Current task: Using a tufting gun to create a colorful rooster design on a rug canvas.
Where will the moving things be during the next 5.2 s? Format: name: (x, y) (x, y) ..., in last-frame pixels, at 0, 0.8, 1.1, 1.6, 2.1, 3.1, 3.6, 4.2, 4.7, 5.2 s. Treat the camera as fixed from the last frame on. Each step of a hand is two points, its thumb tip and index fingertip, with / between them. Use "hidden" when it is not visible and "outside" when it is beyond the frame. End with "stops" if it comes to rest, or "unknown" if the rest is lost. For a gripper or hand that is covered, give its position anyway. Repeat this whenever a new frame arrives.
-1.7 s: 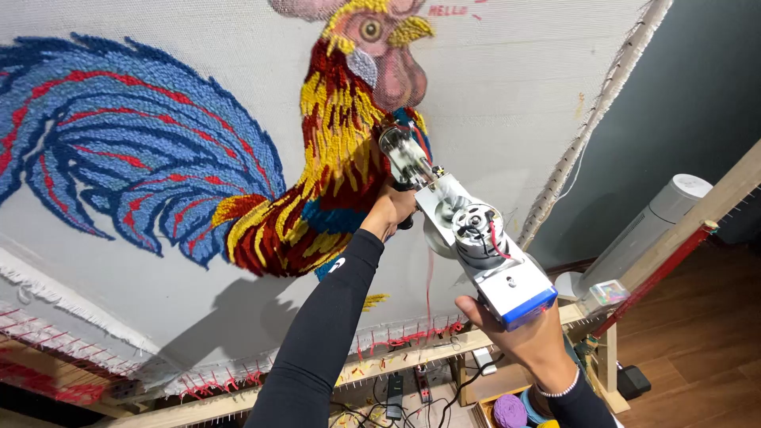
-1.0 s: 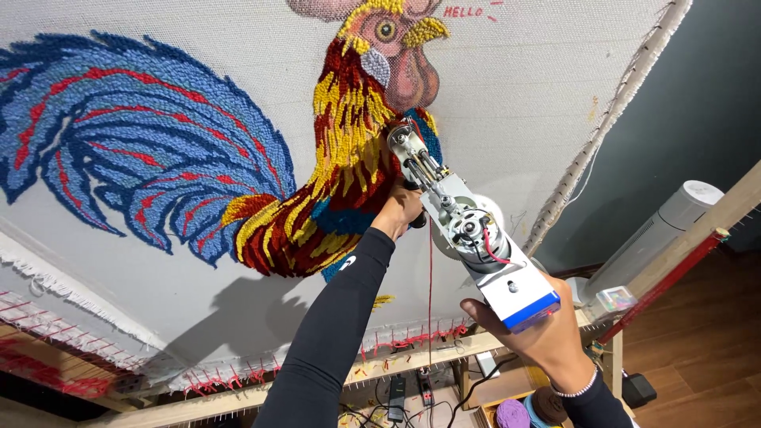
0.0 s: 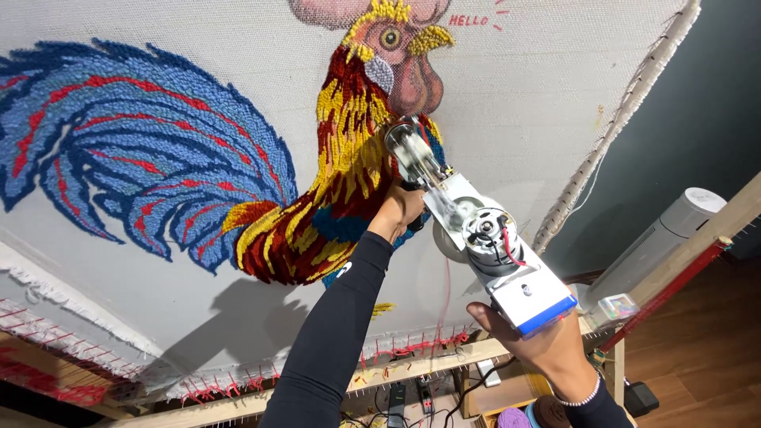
white and blue tufting gun: (482, 237) (583, 243) (630, 256) (632, 268) (601, 272) (579, 262) (592, 274) (590, 271) stops
left hand: (425, 199)/(428, 203) (451, 226)/(471, 215) (486, 229)/(494, 232) (486, 236)/(503, 229) (474, 243)/(486, 239) (464, 251)/(468, 254) (475, 249)/(482, 249) (470, 250)/(477, 251) (464, 239)/(473, 240) (469, 238)/(465, 246)
right hand: (471, 307)/(492, 291) (638, 310)/(591, 274) (724, 337)/(624, 292) (734, 351)/(622, 306) (684, 343)/(598, 304) (653, 328)/(590, 288) (676, 344)/(584, 316) (676, 343)/(583, 316) (674, 340)/(591, 293) (681, 344)/(590, 303)

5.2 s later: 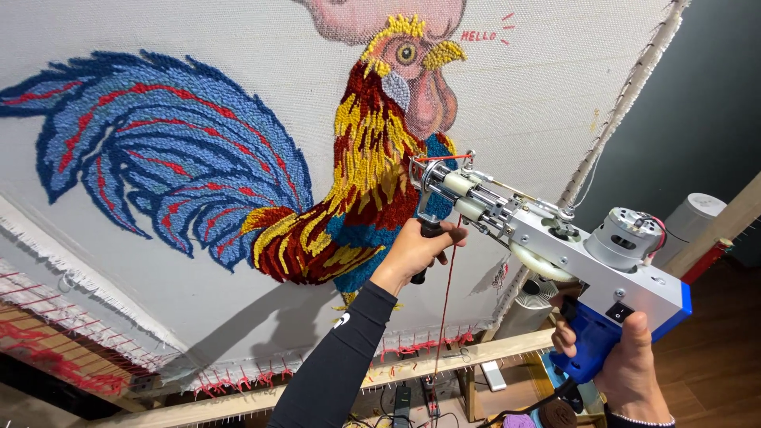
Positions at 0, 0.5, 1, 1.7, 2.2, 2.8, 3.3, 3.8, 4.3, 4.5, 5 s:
white and blue tufting gun: (568, 256) (562, 257) (541, 249) (542, 254) (539, 253) (513, 249) (508, 249) (503, 252) (504, 249) (503, 246) (484, 233)
left hand: (460, 231)/(457, 240) (454, 235)/(454, 225) (422, 234)/(429, 226) (430, 232)/(431, 235) (428, 235)/(430, 240) (412, 229)/(408, 239) (411, 230)/(413, 235) (411, 232)/(409, 241) (411, 230)/(411, 238) (409, 229)/(410, 235) (403, 216)/(404, 219)
right hand: (644, 319)/(570, 291) (646, 317)/(564, 288) (631, 299)/(532, 296) (630, 305)/(542, 289) (626, 305)/(539, 290) (591, 298)/(515, 282) (580, 297)/(513, 278) (570, 299)/(510, 281) (568, 297)/(511, 278) (566, 293)/(506, 278) (533, 285)/(479, 283)

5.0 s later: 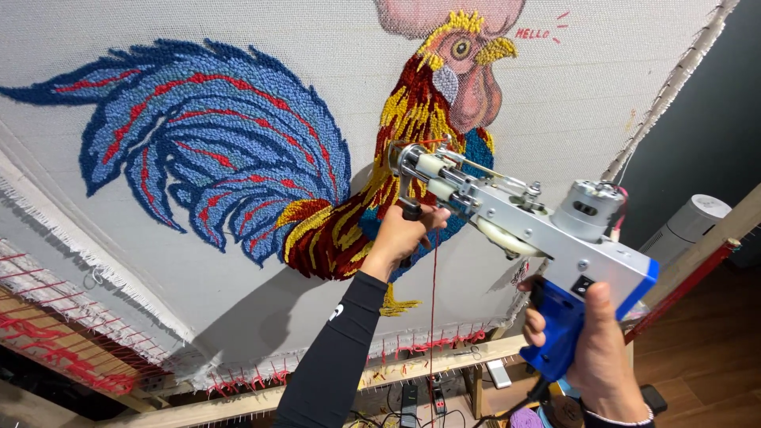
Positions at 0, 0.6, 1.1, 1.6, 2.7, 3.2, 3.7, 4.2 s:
white and blue tufting gun: (537, 233) (486, 239) (487, 241) (485, 238) (497, 228) (547, 251) (576, 272) (551, 271)
left hand: (445, 213)/(442, 216) (421, 198)/(420, 209) (420, 197)/(407, 221) (422, 193)/(404, 219) (424, 184)/(428, 191) (444, 212)/(455, 200) (468, 225)/(471, 223) (456, 236)/(459, 242)
right hand: (606, 287)/(533, 282) (470, 289)/(469, 282) (468, 279)/(463, 286) (467, 278)/(464, 285) (498, 268)/(465, 284) (580, 314)/(525, 301) (625, 345)/(553, 322) (593, 331)/(532, 320)

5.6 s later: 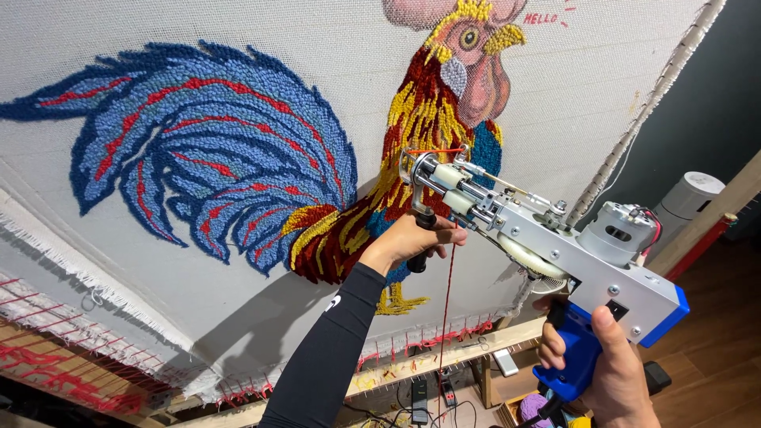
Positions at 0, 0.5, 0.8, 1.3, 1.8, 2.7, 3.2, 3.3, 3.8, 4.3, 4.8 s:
white and blue tufting gun: (555, 256) (556, 262) (569, 269) (557, 258) (536, 240) (518, 230) (524, 226) (523, 225) (521, 223) (532, 225) (587, 251)
left hand: (461, 235)/(460, 238) (460, 234)/(461, 236) (466, 237)/(467, 237) (461, 229)/(461, 231) (447, 207)/(447, 210) (438, 192)/(442, 198) (439, 189)/(427, 211) (438, 186)/(434, 200) (431, 183)/(431, 183) (437, 182)/(445, 180) (475, 210)/(478, 214)
right hand: (602, 308)/(543, 304) (600, 322)/(550, 314) (619, 328)/(555, 317) (603, 312)/(543, 307) (562, 292)/(521, 293) (529, 278)/(504, 286) (542, 276)/(503, 283) (540, 275)/(504, 285) (546, 270)/(499, 281) (559, 273)/(503, 283) (641, 316)/(564, 297)

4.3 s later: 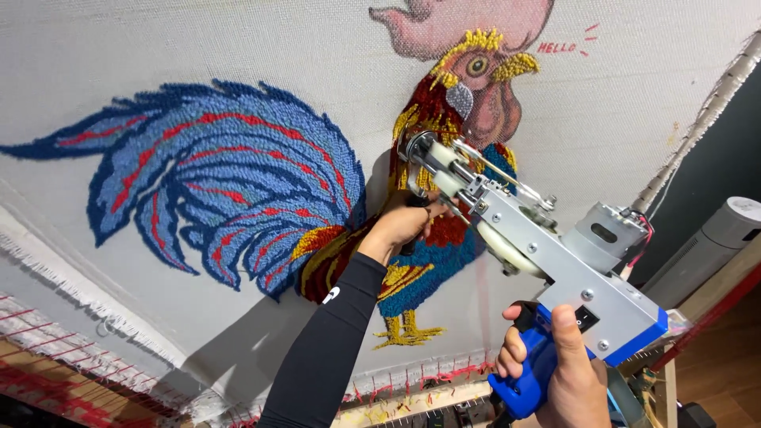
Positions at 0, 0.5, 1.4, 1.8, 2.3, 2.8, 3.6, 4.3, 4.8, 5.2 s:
white and blue tufting gun: (542, 254) (599, 284) (625, 299) (628, 300) (627, 302) (623, 301) (600, 317) (569, 319) (561, 322) (549, 318)
left hand: (446, 206)/(455, 204) (482, 237)/(486, 241) (410, 179)/(403, 173) (417, 182)/(406, 182) (399, 188)/(395, 186) (411, 179)/(406, 175) (494, 287)/(482, 256) (459, 279)/(459, 276) (452, 280)/(459, 282) (438, 280)/(445, 276)
right hand: (568, 307)/(510, 314) (659, 358)/(576, 331) (690, 374)/(611, 335) (695, 376)/(612, 341) (691, 378)/(600, 347) (688, 376)/(596, 349) (664, 388)/(587, 360) (619, 384)/(563, 363) (604, 387)/(557, 368) (592, 381)/(549, 368)

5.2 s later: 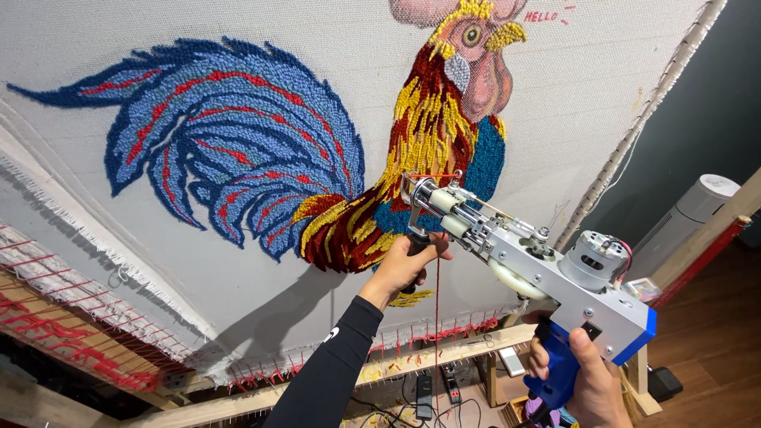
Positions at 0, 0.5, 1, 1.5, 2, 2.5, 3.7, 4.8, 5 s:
white and blue tufting gun: (541, 278) (534, 276) (561, 287) (564, 288) (552, 284) (548, 283) (501, 274) stops
left hand: (437, 245)/(445, 242) (439, 248)/(440, 253) (469, 252)/(468, 259) (462, 255)/(469, 257) (456, 252)/(462, 255) (456, 253)/(461, 256) (441, 236)/(437, 239) (431, 239)/(427, 249) (430, 231)/(425, 242)
right hand: (579, 332)/(540, 324) (570, 324)/(529, 322) (597, 340)/(552, 332) (603, 342)/(553, 337) (589, 336)/(542, 333) (585, 335)/(540, 333) (495, 319)/(482, 316) (491, 314)/(480, 316) (492, 313)/(479, 315)

